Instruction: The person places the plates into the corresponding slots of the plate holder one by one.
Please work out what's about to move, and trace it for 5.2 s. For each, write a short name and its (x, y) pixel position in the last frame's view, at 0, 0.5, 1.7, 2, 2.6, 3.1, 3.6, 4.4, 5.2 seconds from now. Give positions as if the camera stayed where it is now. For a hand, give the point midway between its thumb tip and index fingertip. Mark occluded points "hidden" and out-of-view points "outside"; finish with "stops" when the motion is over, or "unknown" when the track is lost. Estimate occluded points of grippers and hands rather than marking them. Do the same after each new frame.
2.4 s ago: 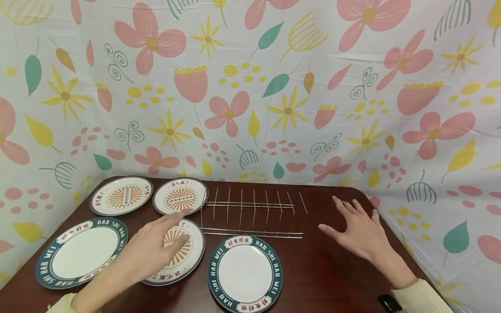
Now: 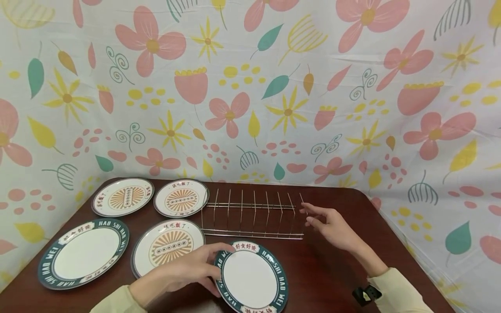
white plate with teal lettered rim: (250, 278) (249, 275) (245, 264) (236, 244) (208, 208) (195, 197) (186, 192) (194, 195) (203, 194)
left hand: (237, 264) (238, 253) (233, 245) (222, 229) (192, 201) (180, 190) (174, 185) (188, 184) (205, 180)

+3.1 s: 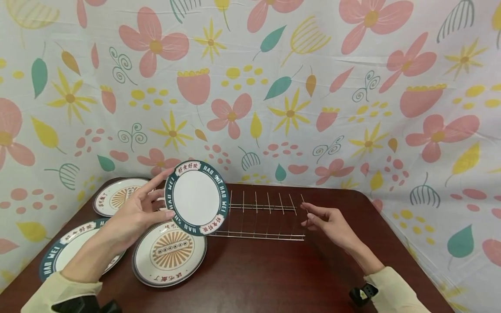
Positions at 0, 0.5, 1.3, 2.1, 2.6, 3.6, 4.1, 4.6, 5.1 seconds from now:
white plate with teal lettered rim: (197, 197) (188, 193) (195, 196) (205, 195) (209, 201) stops
left hand: (182, 191) (175, 186) (190, 184) (207, 181) (214, 183) (214, 184) (215, 183) (216, 184) (196, 195)

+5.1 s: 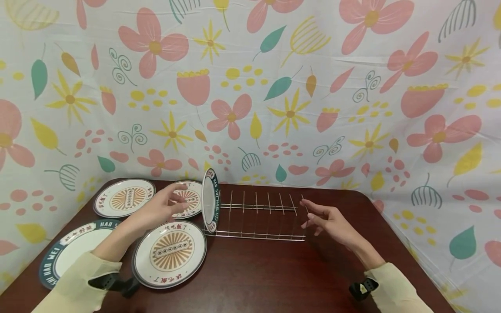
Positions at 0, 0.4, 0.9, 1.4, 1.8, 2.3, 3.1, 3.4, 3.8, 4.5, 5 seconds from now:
white plate with orange sunburst: (171, 253) (171, 253) (171, 253) (173, 256) (175, 259) (176, 259) (176, 259) (176, 261) (176, 262) (176, 267) (182, 266)
left hand: (196, 195) (171, 221) (163, 233) (164, 239) (166, 240) (169, 237) (167, 233) (166, 235) (167, 235) (168, 240) (171, 241)

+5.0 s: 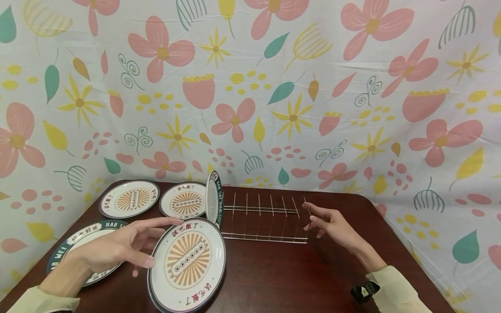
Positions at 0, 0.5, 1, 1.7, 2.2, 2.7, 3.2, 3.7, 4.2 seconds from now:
white plate with orange sunburst: (187, 263) (195, 257) (201, 251) (207, 240) (210, 235) (209, 234) (212, 226) (215, 219) (219, 215)
left hand: (176, 240) (183, 237) (194, 234) (203, 226) (208, 224) (209, 223) (212, 216) (217, 211) (224, 210)

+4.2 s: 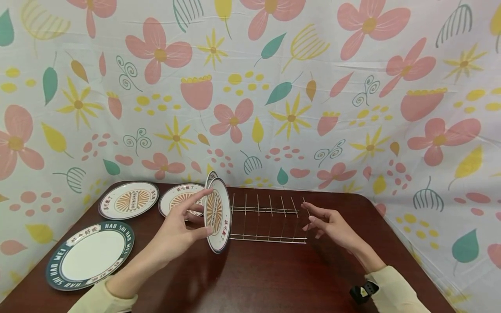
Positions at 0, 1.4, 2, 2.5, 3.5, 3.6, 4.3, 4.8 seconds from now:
white plate with orange sunburst: (217, 216) (222, 213) (225, 210) (224, 206) stops
left hand: (222, 210) (231, 210) (233, 203) (233, 198) (226, 195) (221, 191) (166, 205) (116, 220)

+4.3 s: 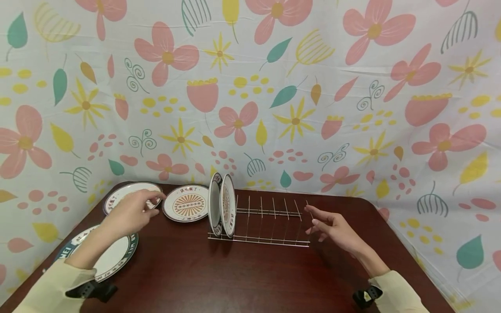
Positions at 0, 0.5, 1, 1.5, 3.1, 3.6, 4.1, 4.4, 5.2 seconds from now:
white plate with teal lettered rim: (97, 255) (97, 255) (97, 255) (105, 257) (122, 257) (133, 259) (140, 263) (146, 263) (159, 259)
left hand: (170, 206) (121, 220) (100, 231) (101, 236) (113, 239) (120, 235) (127, 235) (131, 236) (144, 235)

